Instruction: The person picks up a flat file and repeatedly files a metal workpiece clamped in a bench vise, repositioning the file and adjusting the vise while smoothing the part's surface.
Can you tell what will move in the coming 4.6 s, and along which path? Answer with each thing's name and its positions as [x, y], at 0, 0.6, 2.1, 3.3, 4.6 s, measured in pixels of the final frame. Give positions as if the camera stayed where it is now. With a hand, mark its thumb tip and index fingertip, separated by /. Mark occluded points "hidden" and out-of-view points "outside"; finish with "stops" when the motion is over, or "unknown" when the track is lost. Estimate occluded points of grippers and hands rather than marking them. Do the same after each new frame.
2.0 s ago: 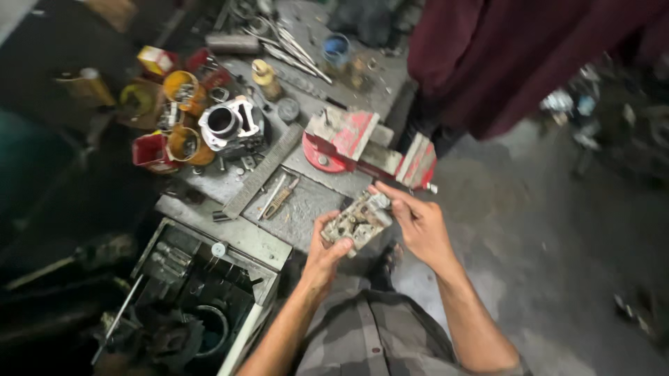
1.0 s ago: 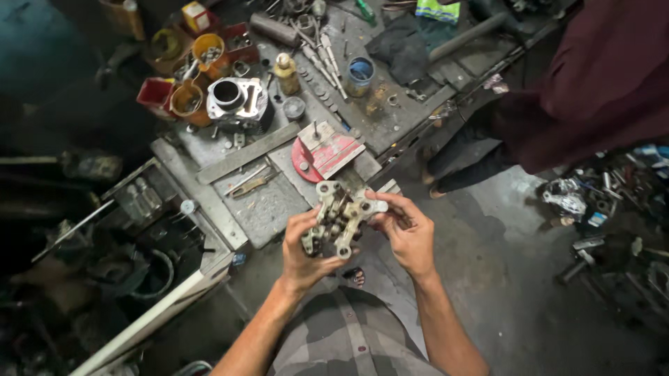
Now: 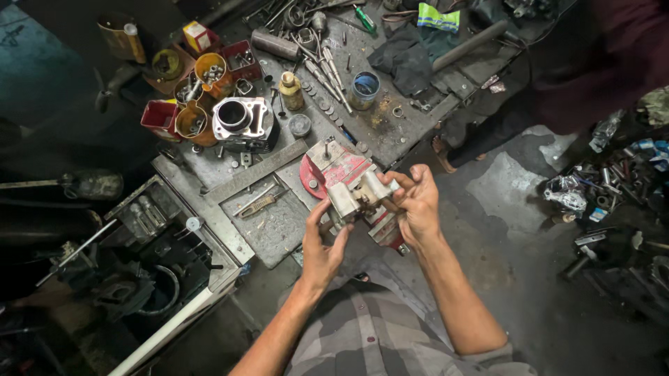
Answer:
cast metal rocker-arm holder workpiece: [358, 198] [357, 201] [366, 189] [372, 187] [376, 182]
steel vise handle: [403, 250] [403, 250] [426, 216] [389, 255] [395, 238]
left hand: [348, 228]/[327, 199] [331, 218]/[323, 206] [356, 189]/[349, 182] [364, 191]/[342, 178] [370, 187]/[349, 175]
right hand: [392, 194]/[414, 175] [386, 187]/[398, 171] [439, 204]/[434, 188] [405, 276]/[399, 279] [387, 240]/[378, 232]

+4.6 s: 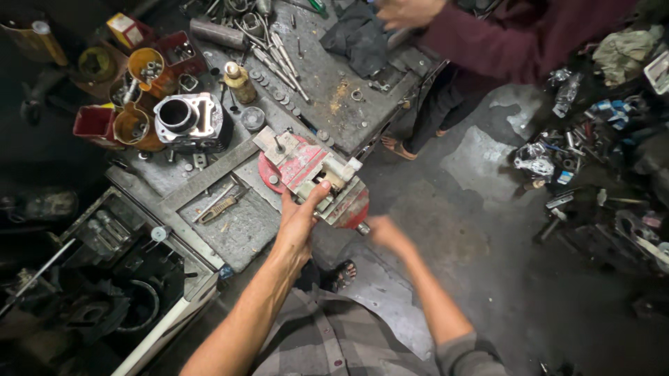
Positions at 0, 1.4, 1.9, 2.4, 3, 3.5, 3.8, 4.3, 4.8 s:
steel vise handle: [367, 230] [375, 228] [363, 232] [363, 232] [363, 232] [359, 221] [377, 218] [370, 224] [363, 220]
left hand: [326, 186]/[307, 173] [328, 187]/[291, 174] [212, 199]/[204, 187] [214, 194]/[203, 166] [223, 196]/[213, 179] [324, 201]/[299, 168] [317, 194]/[292, 165] [322, 195]/[299, 167] [330, 202]/[309, 170]
right hand: [360, 233]/[351, 225] [354, 226]/[359, 225] [404, 235]/[415, 224] [392, 236]/[402, 228] [389, 219]/[392, 215] [367, 179]/[350, 191] [360, 210]/[359, 215] [346, 223]/[346, 228] [370, 181]/[363, 180]

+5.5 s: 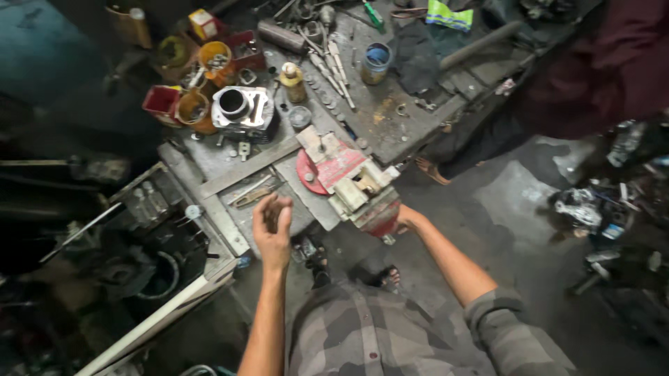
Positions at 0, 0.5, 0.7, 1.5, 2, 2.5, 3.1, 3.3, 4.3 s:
flat steel file: [251, 166] [251, 166] [251, 166] [271, 159] [251, 164] [370, 295] [449, 263] [454, 262] [410, 183]
small engine valve: [321, 145] [321, 145] [321, 145] [321, 145] [321, 145] [321, 145] [318, 125] hidden hidden
left hand: [288, 211]/[274, 195] [218, 257]/[206, 246] [233, 219]/[228, 211] [253, 187]/[248, 163] [235, 192]/[223, 167] [332, 304]/[348, 266] [325, 112]/[324, 107] [349, 103]/[348, 100] [393, 131]/[374, 145]
right hand: [372, 224]/[363, 211] [361, 211]/[354, 210] [366, 213]/[361, 216] [398, 269]/[393, 264] [381, 272]/[378, 267] [365, 317]/[372, 264] [432, 293]/[436, 281] [439, 294]/[446, 278] [412, 222]/[433, 177]

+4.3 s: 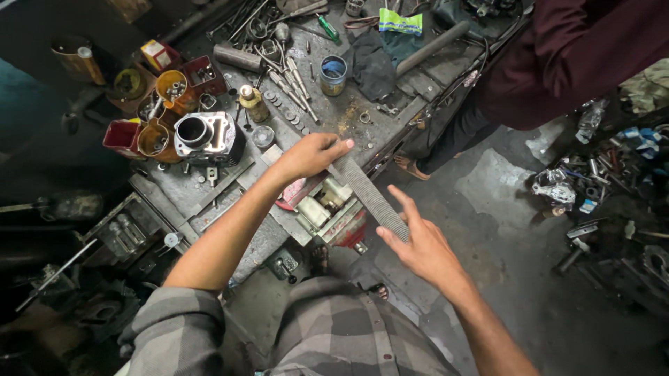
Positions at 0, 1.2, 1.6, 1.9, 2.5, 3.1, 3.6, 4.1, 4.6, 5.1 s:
flat steel file: [368, 195] [336, 153] [368, 203] [355, 159] [339, 159] [396, 212] [344, 177] [347, 175] [336, 157] [338, 151]
left hand: [351, 143]/[337, 158] [324, 105]/[310, 121] [350, 152]/[336, 163] [336, 103]/[326, 119] [328, 105]/[313, 116] [388, 144]/[353, 152] [329, 123]/[317, 131] [335, 118]/[318, 124] [330, 108]/[311, 114] [330, 101]/[310, 107]
right hand: [378, 231]/[394, 184] [359, 185]/[355, 163] [385, 241]/[385, 216] [373, 195]/[372, 166] [360, 197]/[360, 175] [408, 255]/[412, 221] [363, 215]/[361, 189] [365, 211]/[364, 186] [358, 196]/[359, 170] [366, 187]/[362, 167]

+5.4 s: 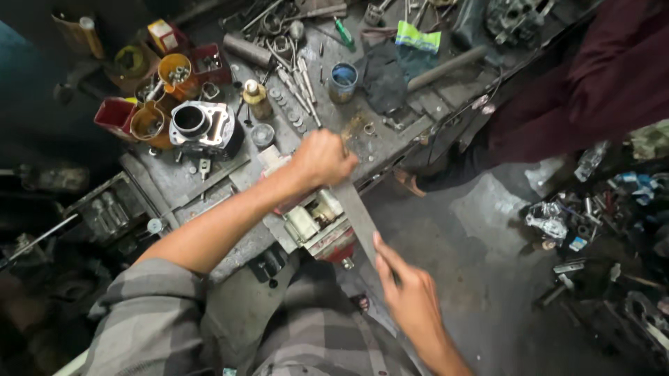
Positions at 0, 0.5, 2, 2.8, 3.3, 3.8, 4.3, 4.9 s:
flat steel file: [358, 217] [354, 213] [346, 189] [363, 224] [363, 230] [360, 225] [353, 215] [338, 155]
left hand: [350, 154]/[329, 157] [344, 148]/[324, 153] [337, 128]/[320, 135] [348, 153]/[330, 155] [349, 160]/[335, 163] [347, 156]/[329, 159] [342, 149]/[322, 155] [329, 98]/[311, 103]
right hand: [376, 255]/[375, 230] [373, 250]/[372, 227] [366, 222]/[367, 202] [383, 255]/[384, 231] [383, 260]/[382, 237] [380, 258]/[379, 239] [374, 250]/[373, 231] [366, 193]/[365, 178]

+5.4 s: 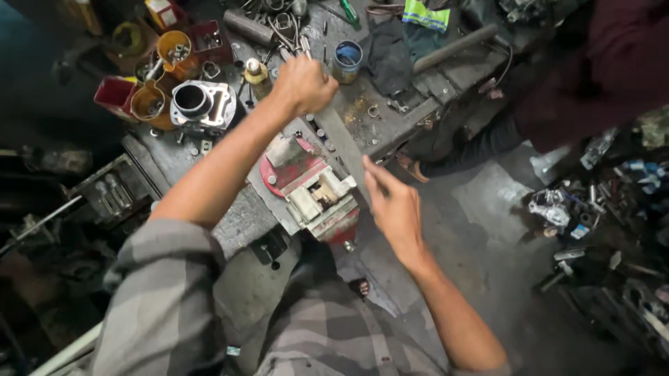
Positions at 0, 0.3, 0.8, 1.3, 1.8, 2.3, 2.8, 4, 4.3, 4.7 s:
flat steel file: [344, 146] [359, 198] [360, 196] [358, 185] [358, 185] [355, 182] [353, 180] [344, 150] [348, 174] [363, 202]
left hand: [337, 80]/[318, 86] [344, 125]/[329, 137] [346, 130]/[330, 141] [345, 118]/[328, 126] [344, 117]/[327, 124] [345, 116]/[326, 124] [341, 114]/[323, 122] [334, 82]/[314, 90] [334, 105]/[315, 112] [351, 131]/[332, 137]
right hand: [369, 181]/[368, 163] [383, 230]/[382, 208] [381, 230]/[380, 212] [380, 219]/[379, 200] [381, 219]/[380, 200] [379, 217]/[379, 198] [374, 210]/[372, 191] [372, 183]/[370, 163] [370, 203]/[367, 182] [382, 234]/[380, 209]

